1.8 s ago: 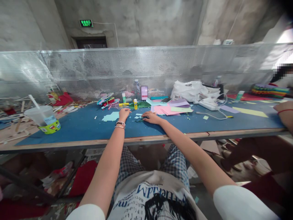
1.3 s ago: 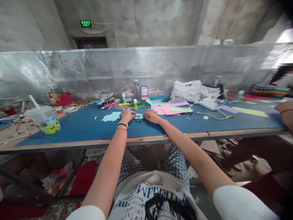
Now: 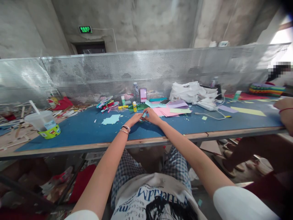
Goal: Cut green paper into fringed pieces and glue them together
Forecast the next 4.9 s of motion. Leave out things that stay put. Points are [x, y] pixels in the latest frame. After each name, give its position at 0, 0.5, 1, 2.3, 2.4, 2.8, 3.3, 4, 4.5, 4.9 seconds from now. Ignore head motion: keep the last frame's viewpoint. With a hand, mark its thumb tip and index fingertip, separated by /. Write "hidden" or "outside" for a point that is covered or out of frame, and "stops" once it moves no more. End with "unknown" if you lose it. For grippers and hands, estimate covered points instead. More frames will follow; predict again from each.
small green paper piece: [145, 114] [144, 114] [147, 112] [150, 108] [149, 108] [146, 110] stops
bunch of green paper scraps: [141, 122] [141, 122] [141, 122] [155, 151] [156, 157] [158, 184] stops
left hand: [144, 113]/[146, 117] [144, 114]/[145, 118] [127, 106]/[132, 108] [141, 153]/[158, 148] [135, 130]/[148, 131] [145, 108]/[146, 114] [147, 108]/[149, 111] [147, 110]/[149, 112] [148, 110]/[149, 112] [146, 109]/[147, 111]
right hand: [145, 118]/[143, 113] [145, 116]/[144, 115] [146, 113]/[145, 113] [150, 108]/[150, 108] [150, 109]/[150, 109] [148, 111]/[147, 111] [149, 110]/[148, 110] [147, 108]/[148, 111] stops

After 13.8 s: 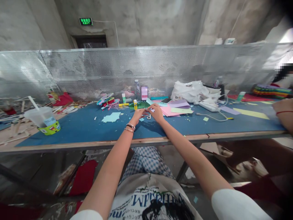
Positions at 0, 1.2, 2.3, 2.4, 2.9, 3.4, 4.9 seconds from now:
small green paper piece: [146, 110] [148, 110] [149, 110] [149, 110] [148, 109] [140, 108] [139, 108]
left hand: [146, 108]/[148, 111] [149, 110]/[150, 111] [149, 112]/[150, 114] [150, 112]/[150, 114] [149, 110]/[150, 112] [140, 107]/[141, 108] [138, 108]/[141, 108]
right hand: [148, 109]/[147, 109] [148, 109]/[148, 109] [148, 109]/[149, 111] [148, 109]/[149, 112] [149, 107]/[148, 110] [149, 118]/[149, 115] [154, 115]/[152, 115]

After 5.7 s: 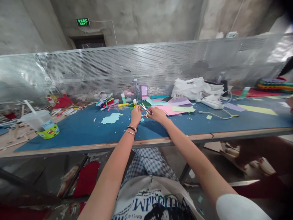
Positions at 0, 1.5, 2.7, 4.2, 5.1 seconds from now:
small white-handled scissors: [146, 110] [147, 109] [146, 110] [146, 116] [145, 116]
small green paper piece: [140, 107] [140, 107] [142, 107] [143, 112] [140, 108]
right hand: [147, 115]/[149, 112] [149, 113]/[149, 112] [145, 113]/[146, 117] [144, 118]/[145, 120] [146, 119]/[148, 120]

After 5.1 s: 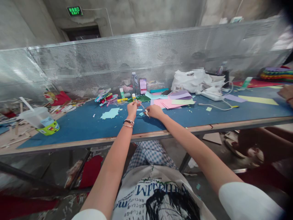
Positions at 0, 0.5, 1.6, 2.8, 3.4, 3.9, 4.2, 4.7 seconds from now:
small green paper piece: [139, 102] [140, 102] [142, 102] [144, 103] [144, 102] stops
left hand: [137, 99]/[140, 101] [141, 100]/[143, 102] [140, 97]/[142, 98] [144, 100]/[149, 101] [143, 100]/[148, 101] [146, 100]/[144, 105] stops

